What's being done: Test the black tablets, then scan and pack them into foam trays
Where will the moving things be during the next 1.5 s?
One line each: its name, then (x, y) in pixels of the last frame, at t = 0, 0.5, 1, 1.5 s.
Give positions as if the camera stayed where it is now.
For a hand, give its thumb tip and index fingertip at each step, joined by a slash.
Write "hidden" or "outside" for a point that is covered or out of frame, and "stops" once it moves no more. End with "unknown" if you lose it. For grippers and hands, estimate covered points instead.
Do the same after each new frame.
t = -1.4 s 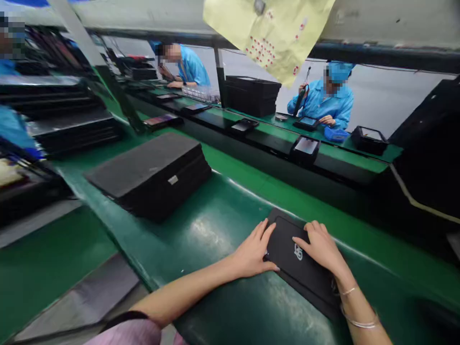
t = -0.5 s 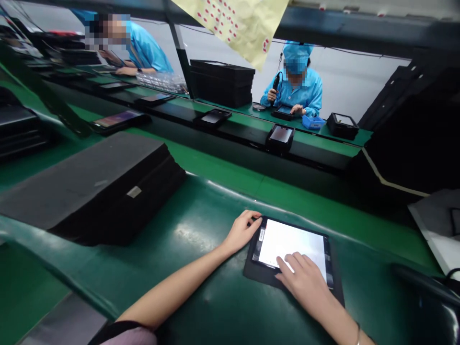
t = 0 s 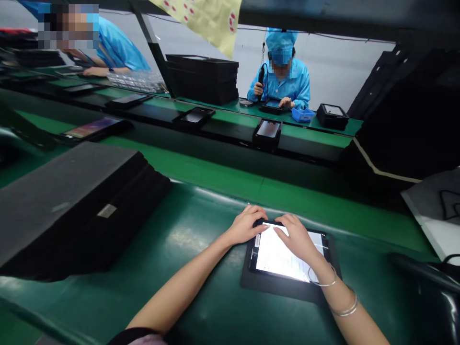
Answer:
left hand: (267, 228)/(268, 222) (268, 227)/(273, 223) (270, 225)/(271, 218) (258, 255)/(257, 241)
right hand: (275, 228)/(273, 224) (277, 228)/(275, 224) (279, 227)/(276, 220) (327, 260)/(327, 256)

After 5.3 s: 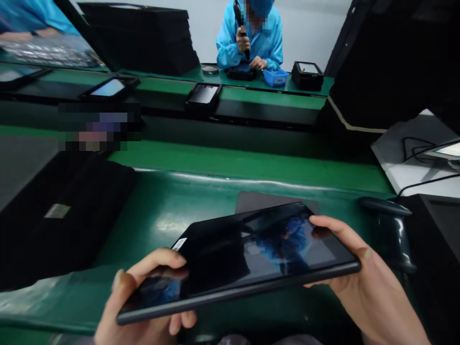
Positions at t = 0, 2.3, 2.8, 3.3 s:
black tablet: (244, 259) (280, 257) (263, 225) (262, 228)
handheld barcode scanner: (386, 210) (386, 210) (385, 210) (354, 202)
left hand: (133, 274)/(174, 265) (233, 256)/(243, 227) (241, 228)/(238, 218) (238, 230)/(237, 217)
right hand: (359, 244)/(316, 221) (369, 234)/(369, 217) (376, 211)/(408, 204) (349, 218)/(357, 188)

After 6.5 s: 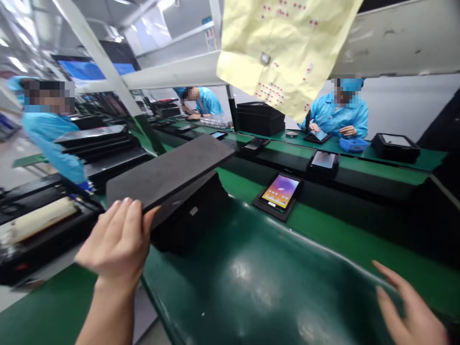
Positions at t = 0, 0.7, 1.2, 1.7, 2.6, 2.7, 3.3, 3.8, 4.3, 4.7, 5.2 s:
black tablet: (281, 191) (285, 199) (289, 197) (291, 197) (337, 308) (341, 314) (335, 309) (334, 307) (340, 305) (335, 301) (342, 303)
dark foam pad: (172, 172) (167, 191) (172, 194) stops
dark foam pad: (277, 206) (282, 215) (289, 214) (292, 215) (344, 332) (346, 338) (332, 323) stops
left hand: (156, 218)/(141, 204) (163, 218)/(156, 214) (203, 221)/(203, 214) (283, 221)/(278, 202) (284, 242)/(285, 238) (295, 255)/(295, 251) (300, 263)/(301, 257) (303, 268)/(306, 259) (303, 264)/(307, 258) (289, 274)/(287, 263) (289, 270)/(288, 265)

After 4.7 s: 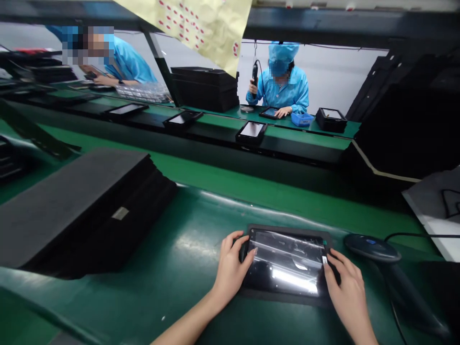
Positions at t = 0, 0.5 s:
right hand: (327, 267)/(325, 260) (329, 266)/(331, 251)

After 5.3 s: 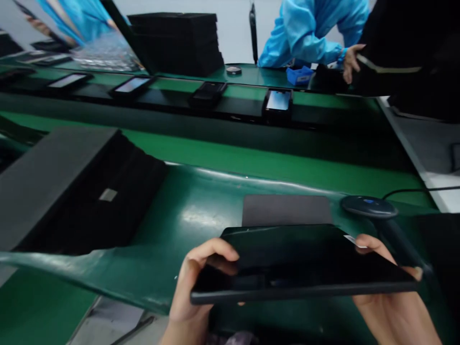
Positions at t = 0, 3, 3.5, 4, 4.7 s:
black tablet: (298, 264) (261, 292) (245, 296) (293, 277) (282, 229)
left hand: (195, 256)/(234, 258) (228, 341)/(257, 308) unknown

